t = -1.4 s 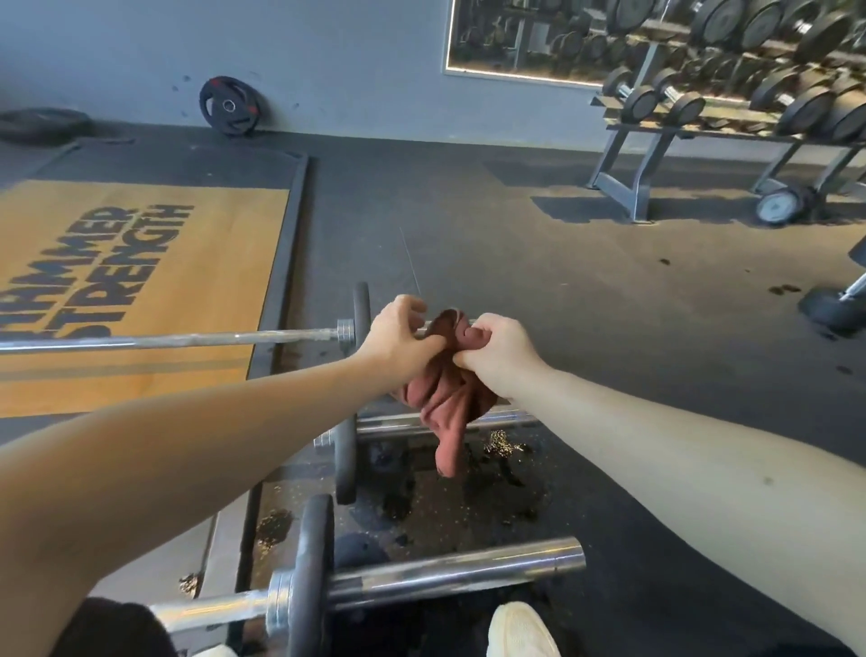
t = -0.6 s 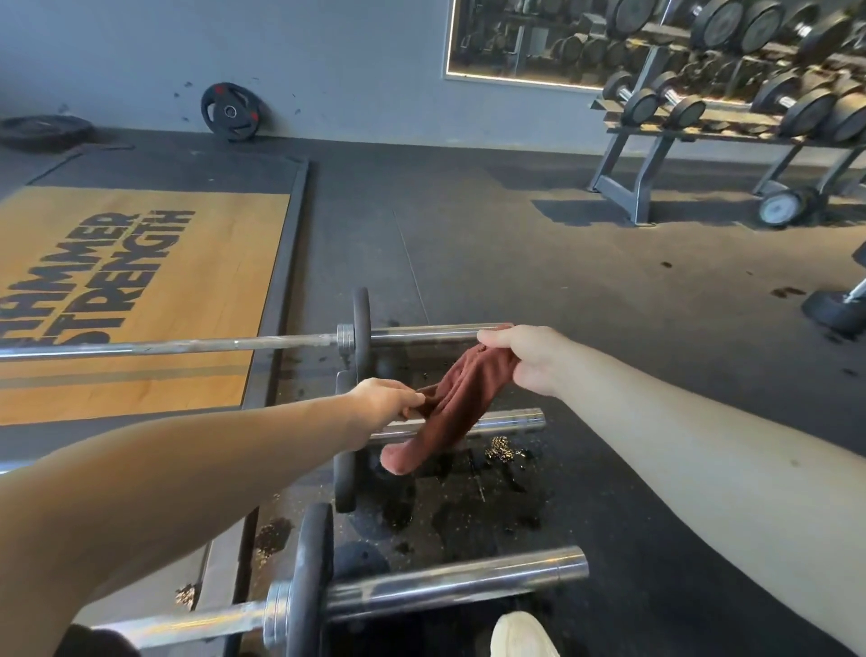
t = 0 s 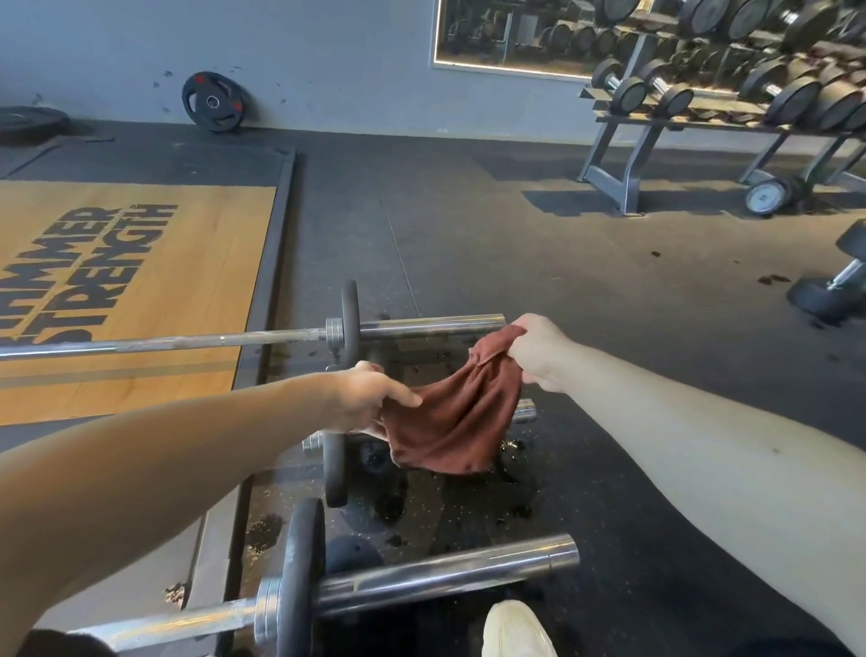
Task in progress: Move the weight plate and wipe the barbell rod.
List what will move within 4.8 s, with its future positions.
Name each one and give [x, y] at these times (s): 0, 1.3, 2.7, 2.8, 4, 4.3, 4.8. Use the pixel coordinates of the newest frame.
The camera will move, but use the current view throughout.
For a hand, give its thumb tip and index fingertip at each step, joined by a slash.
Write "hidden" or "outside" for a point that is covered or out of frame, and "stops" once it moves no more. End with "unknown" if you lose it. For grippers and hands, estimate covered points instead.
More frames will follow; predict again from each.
reddish-brown cloth: [457, 413] [450, 431] [431, 417] [471, 415] [443, 409] [506, 412] [441, 413]
left hand: [417, 410]/[404, 388] [446, 387]/[443, 407] [401, 424]/[402, 413] stops
right hand: [519, 348]/[501, 340] [455, 380]/[446, 404] [444, 417]/[439, 404] [478, 407]/[476, 396] [431, 426]/[430, 405] [511, 422]/[510, 395] [428, 434]/[417, 399]

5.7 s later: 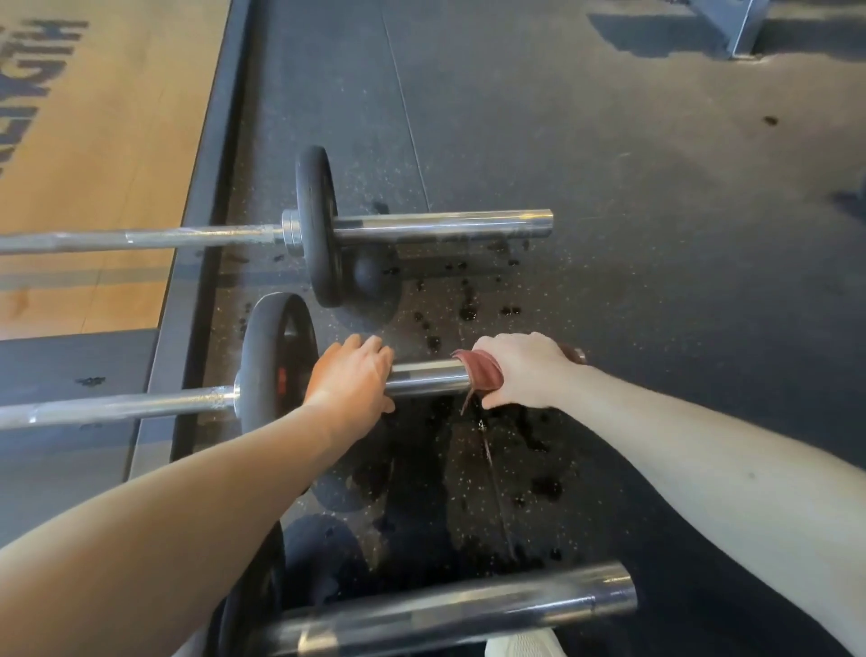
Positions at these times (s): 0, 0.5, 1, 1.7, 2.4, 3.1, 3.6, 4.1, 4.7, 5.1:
reddish-brown cloth: [486, 370] [534, 364] [514, 366] [438, 370] [524, 363] [477, 370] [484, 365] [474, 372] [478, 369] [527, 365]
right hand: [479, 405]/[474, 362] [548, 365]/[544, 340] [529, 378]/[523, 346] [431, 404]/[427, 374] [512, 389]/[510, 343] [462, 399]/[468, 360] [470, 391]/[463, 345] [467, 403]/[453, 359] [480, 411]/[452, 358] [493, 379]/[497, 341]

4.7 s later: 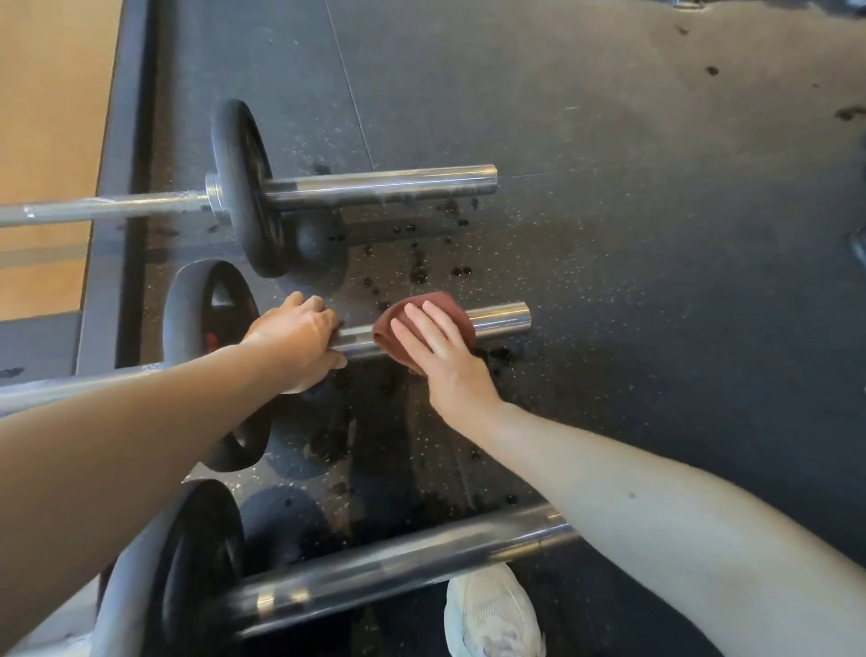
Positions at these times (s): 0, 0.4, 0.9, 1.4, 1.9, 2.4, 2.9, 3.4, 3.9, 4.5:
reddish-brown cloth: [424, 329] [471, 322] [477, 324] [468, 327] [455, 328] [474, 322] [396, 342] [338, 341] [390, 317] [123, 260]
left hand: [348, 355]/[338, 328] [349, 357]/[336, 326] [351, 359]/[337, 329] [347, 364]/[332, 335] [347, 374]/[328, 343] [320, 355]/[318, 331] [235, 310]/[212, 270] [238, 309]/[214, 278] [234, 323]/[204, 263] [25, 291]/[31, 209]
right hand: [429, 371]/[396, 320] [438, 338]/[441, 300] [464, 342]/[458, 303] [451, 343]/[456, 300] [433, 348]/[433, 308] [465, 339]/[463, 297] [389, 341]/[383, 301] [346, 368]/[321, 320] [393, 291]/[374, 291] [85, 189]/[77, 153]

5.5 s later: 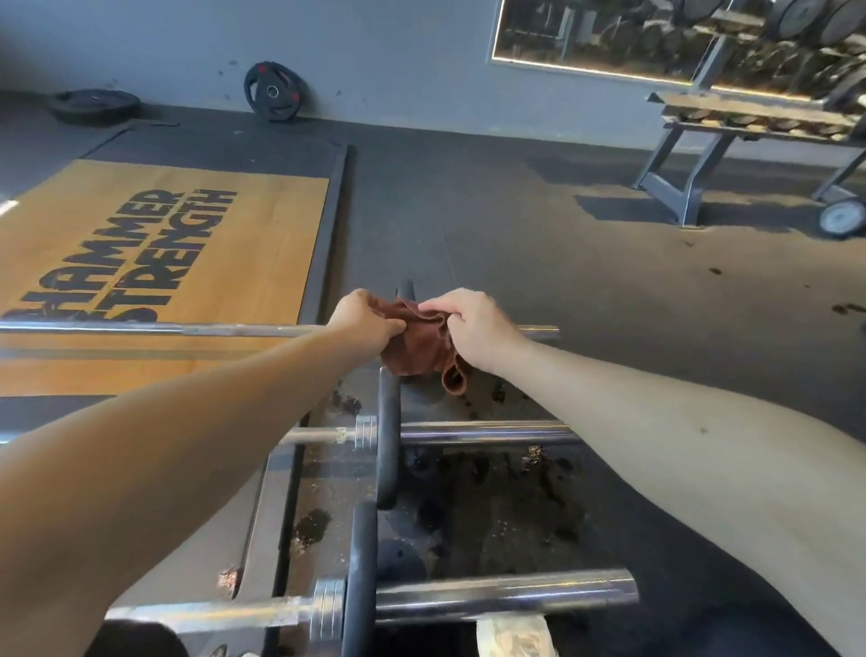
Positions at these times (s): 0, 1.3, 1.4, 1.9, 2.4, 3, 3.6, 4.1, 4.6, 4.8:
reddish-brown cloth: [421, 345] [475, 354] [481, 352] [474, 361] [469, 355] [460, 363] [515, 359] [530, 359] [483, 354] [546, 358]
steel barbell with black weight plate: [405, 322] [407, 327] [407, 331] [405, 338] [404, 349] [406, 359] stops
left hand: [405, 319]/[386, 310] [420, 322]/[401, 304] [420, 332]/[402, 312] [421, 319]/[404, 323] [427, 331]/[417, 297] [420, 334]/[417, 317] stops
right hand: [459, 316]/[424, 313] [488, 342]/[486, 331] [493, 343]/[492, 332] [483, 350]/[487, 340] [479, 345]/[486, 333] [474, 356]/[470, 343] [517, 353]/[519, 364] [533, 348]/[532, 361] [489, 353]/[487, 358] [549, 361]/[548, 362]

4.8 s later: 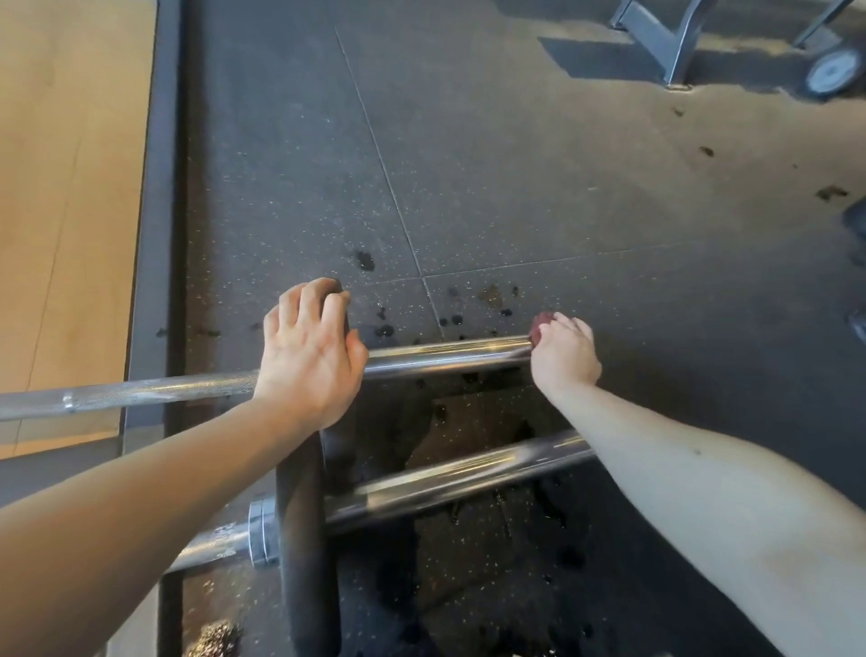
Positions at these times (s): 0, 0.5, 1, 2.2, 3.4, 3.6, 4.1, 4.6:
reddish-brown cloth: [543, 329] [505, 338] [403, 343] [436, 314] [361, 268] [352, 271] [467, 242] [433, 252]
steel barbell with black weight plate: [332, 368] [333, 369] [330, 362] [322, 332] [325, 285] [324, 281] [317, 266] [314, 260]
left hand: [352, 336]/[341, 307] [352, 329]/[338, 301] [349, 316]/[338, 293] [343, 285]/[311, 242] [341, 222]/[317, 198] [334, 213]/[315, 194] [321, 186]/[309, 185] [318, 176]/[307, 176]
right hand: [549, 337]/[544, 333] [515, 338]/[508, 330] [410, 348]/[408, 327] [435, 328]/[439, 303] [347, 291]/[356, 257] [364, 288]/[359, 257] [471, 249]/[474, 233] [446, 243]/[440, 226]

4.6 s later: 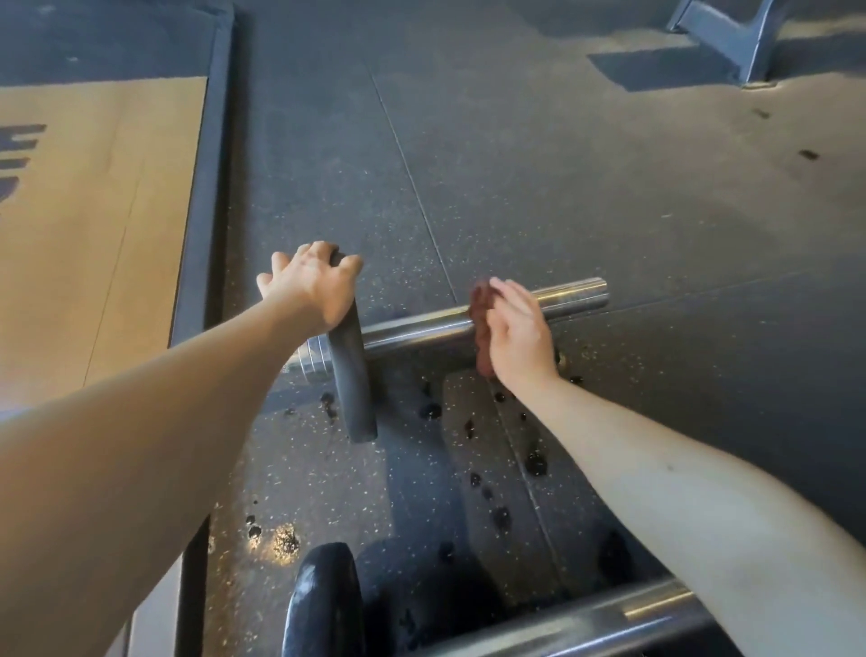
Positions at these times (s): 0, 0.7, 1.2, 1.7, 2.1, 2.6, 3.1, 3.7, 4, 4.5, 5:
reddish-brown cloth: [484, 322] [426, 362] [452, 383] [486, 331] [447, 312] [405, 290] [564, 248] [384, 297] [535, 272] [393, 345] [556, 337]
steel barbell with black weight plate: [346, 347] [360, 393] [363, 420] [354, 382] [351, 349] [341, 324] [339, 313] [343, 316] [345, 322] [356, 372] [359, 402]
left hand: [347, 255]/[337, 251] [371, 345]/[343, 299] [396, 357]/[347, 345] [387, 376]/[335, 313] [381, 302]/[339, 259] [364, 239]/[322, 231] [352, 219]/[319, 226] [345, 228]/[320, 236] [341, 253]/[324, 251] [385, 382]/[338, 340] [379, 364]/[339, 323]
right hand: [500, 313]/[492, 291] [436, 373]/[435, 347] [469, 403]/[457, 369] [484, 345]/[486, 326] [454, 333]/[452, 303] [409, 319]/[404, 284] [559, 275]/[571, 247] [414, 334]/[389, 292] [546, 304]/[542, 264] [412, 387]/[395, 340] [553, 357]/[546, 336]

